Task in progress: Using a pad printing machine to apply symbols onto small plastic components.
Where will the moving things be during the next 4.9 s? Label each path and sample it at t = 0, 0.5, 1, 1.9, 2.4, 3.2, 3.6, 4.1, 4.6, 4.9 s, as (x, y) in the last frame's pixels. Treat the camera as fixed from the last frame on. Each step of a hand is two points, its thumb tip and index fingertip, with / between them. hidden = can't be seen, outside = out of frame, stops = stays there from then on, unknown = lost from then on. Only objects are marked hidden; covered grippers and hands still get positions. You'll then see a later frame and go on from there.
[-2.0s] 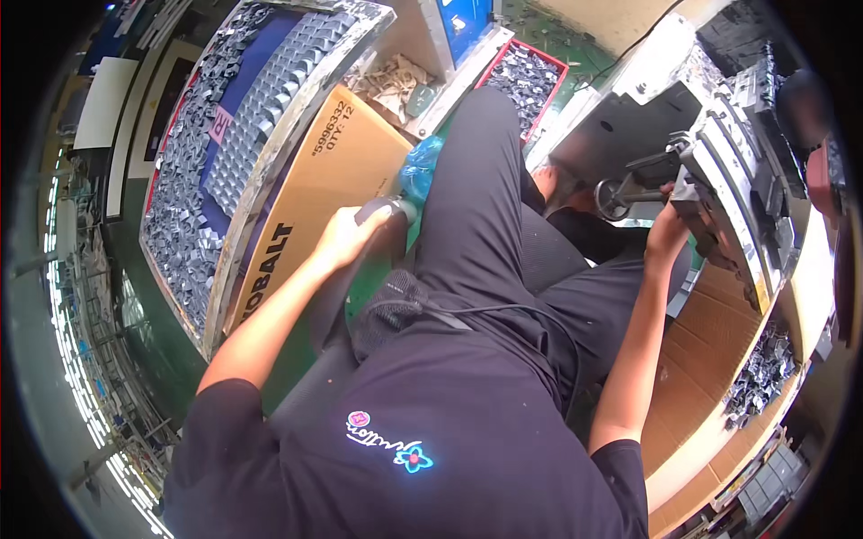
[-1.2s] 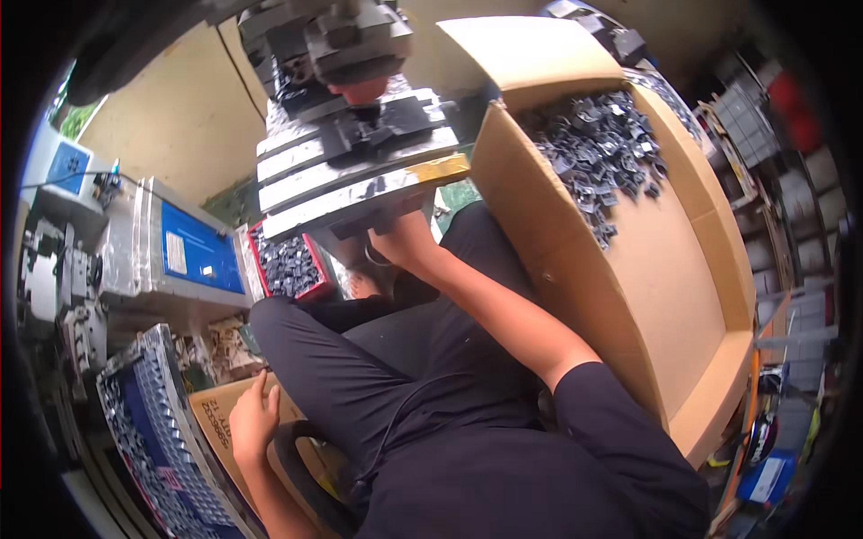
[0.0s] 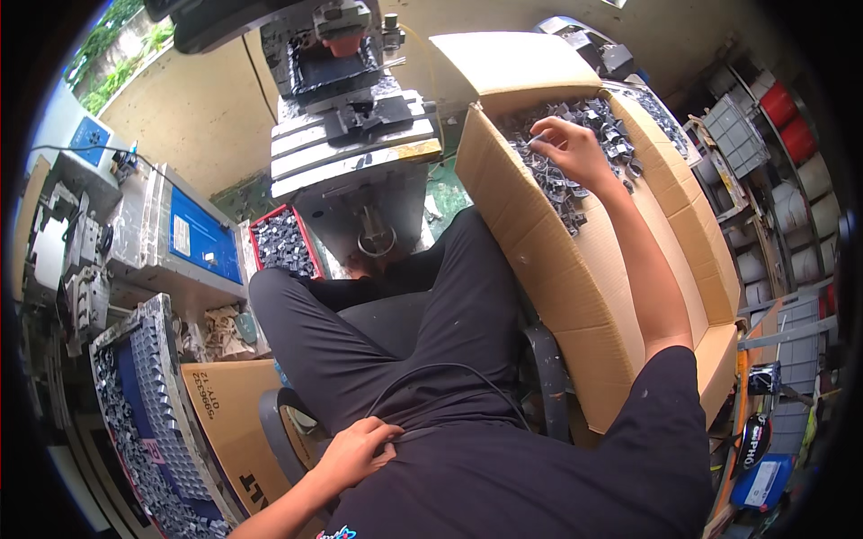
small curved gray plastic button: (535, 143) (405, 87) (361, 113) stops
left hand: (399, 446)/(402, 430) (402, 427)/(404, 415) (414, 407)/(419, 391) (265, 230)/(269, 222) (306, 298)/(309, 293) (321, 293)/(319, 286) stops
right hand: (533, 144)/(535, 131) (430, 99)/(417, 82) (377, 119)/(371, 107) (395, 160)/(387, 111) (377, 139)/(369, 102) (406, 146)/(388, 108) (399, 153)/(384, 111) stops

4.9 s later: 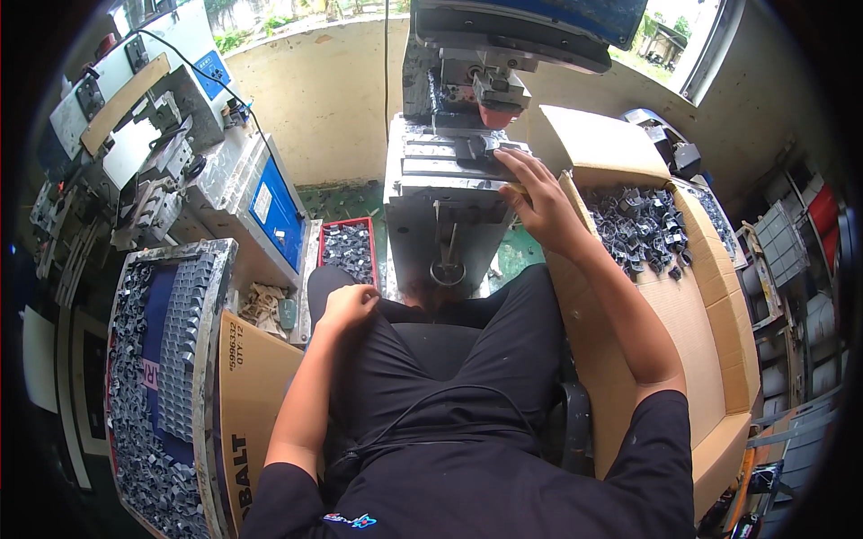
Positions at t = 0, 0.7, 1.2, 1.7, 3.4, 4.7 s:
left hand: (378, 299)/(377, 296) (377, 302)/(376, 296) (378, 300)/(377, 296) (372, 260)/(374, 257) (482, 156)/(468, 137) (480, 156)/(466, 137)
right hand: (502, 191)/(499, 151) (549, 116)/(563, 99) (568, 21)/outside (509, 178)/(507, 156) (503, 199)/(500, 158) (505, 200)/(500, 157)

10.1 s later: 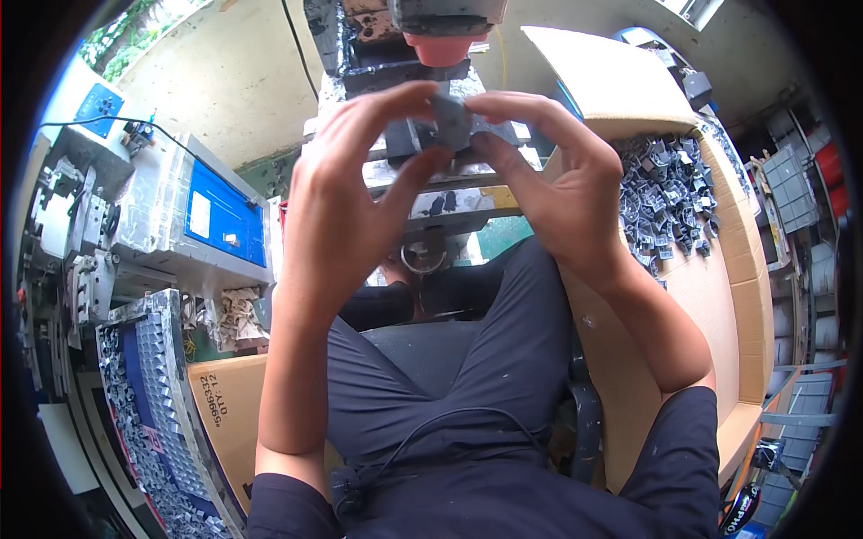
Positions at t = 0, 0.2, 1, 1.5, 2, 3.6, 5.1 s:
small curved gray plastic button: (452, 121) (448, 264) (427, 397) (428, 395) (432, 399) (177, 453) (184, 450)
left hand: (432, 154)/(430, 88) (436, 306)/(437, 229) (412, 433)/(421, 382) (413, 429)/(421, 381) (415, 431)/(425, 385) (184, 440)/(171, 436) (192, 439)/(178, 432)
right hand: (484, 150)/(474, 107) (472, 283)/(478, 246) (441, 385)/(448, 375) (445, 385)/(450, 372) (453, 389)/(453, 375) (462, 379)/(493, 338) (456, 373)/(475, 335)

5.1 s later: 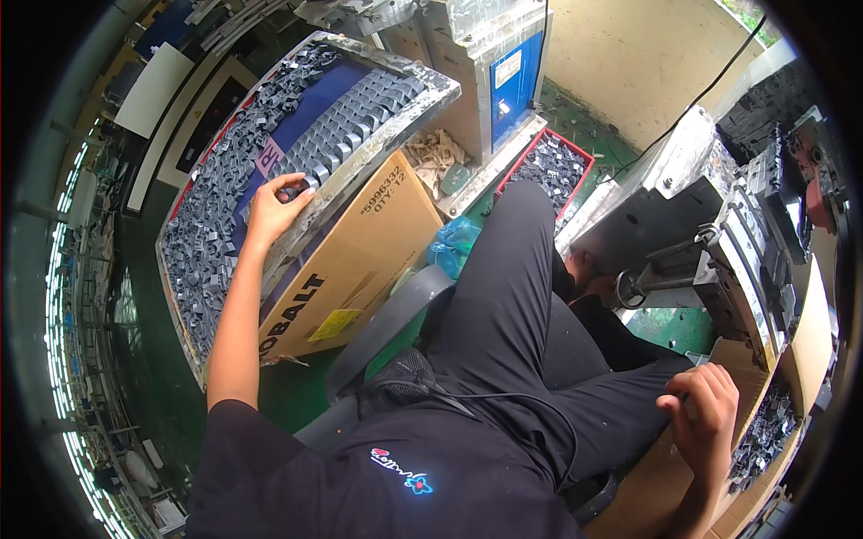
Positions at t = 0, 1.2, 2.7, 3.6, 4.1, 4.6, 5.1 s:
small curved gray plastic button: hidden hidden (713, 397) (726, 409) (783, 300) (787, 271) (780, 273)
left hand: (311, 194)/(302, 175) (479, 200)/(486, 191) (664, 406)/(707, 344) (689, 433)/(750, 365) (763, 316)/(788, 285) (772, 242)/(790, 223) (764, 252)/(776, 238)
right hand: (649, 400)/(678, 390) (787, 353)/(789, 355) (690, 426)/(729, 403) (699, 440)/(730, 420) (777, 323)/(787, 308) (787, 290)/(793, 278) (779, 293)/(786, 282)

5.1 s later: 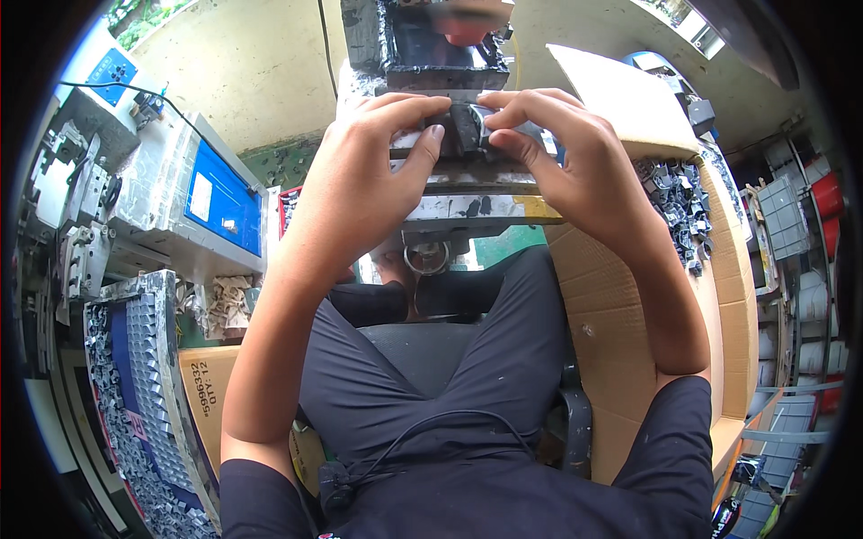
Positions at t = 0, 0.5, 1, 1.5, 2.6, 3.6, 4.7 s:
left hand: (436, 135)/(443, 102) (481, 142)/(468, 102) (473, 145)/(464, 100) (471, 140)/(452, 99) (479, 140)/(447, 82) (473, 140)/(446, 78) (473, 143)/(460, 105)
right hand: (503, 139)/(500, 121) (515, 145)/(508, 115) (507, 208)/(506, 144) (497, 209)/(503, 145) stops

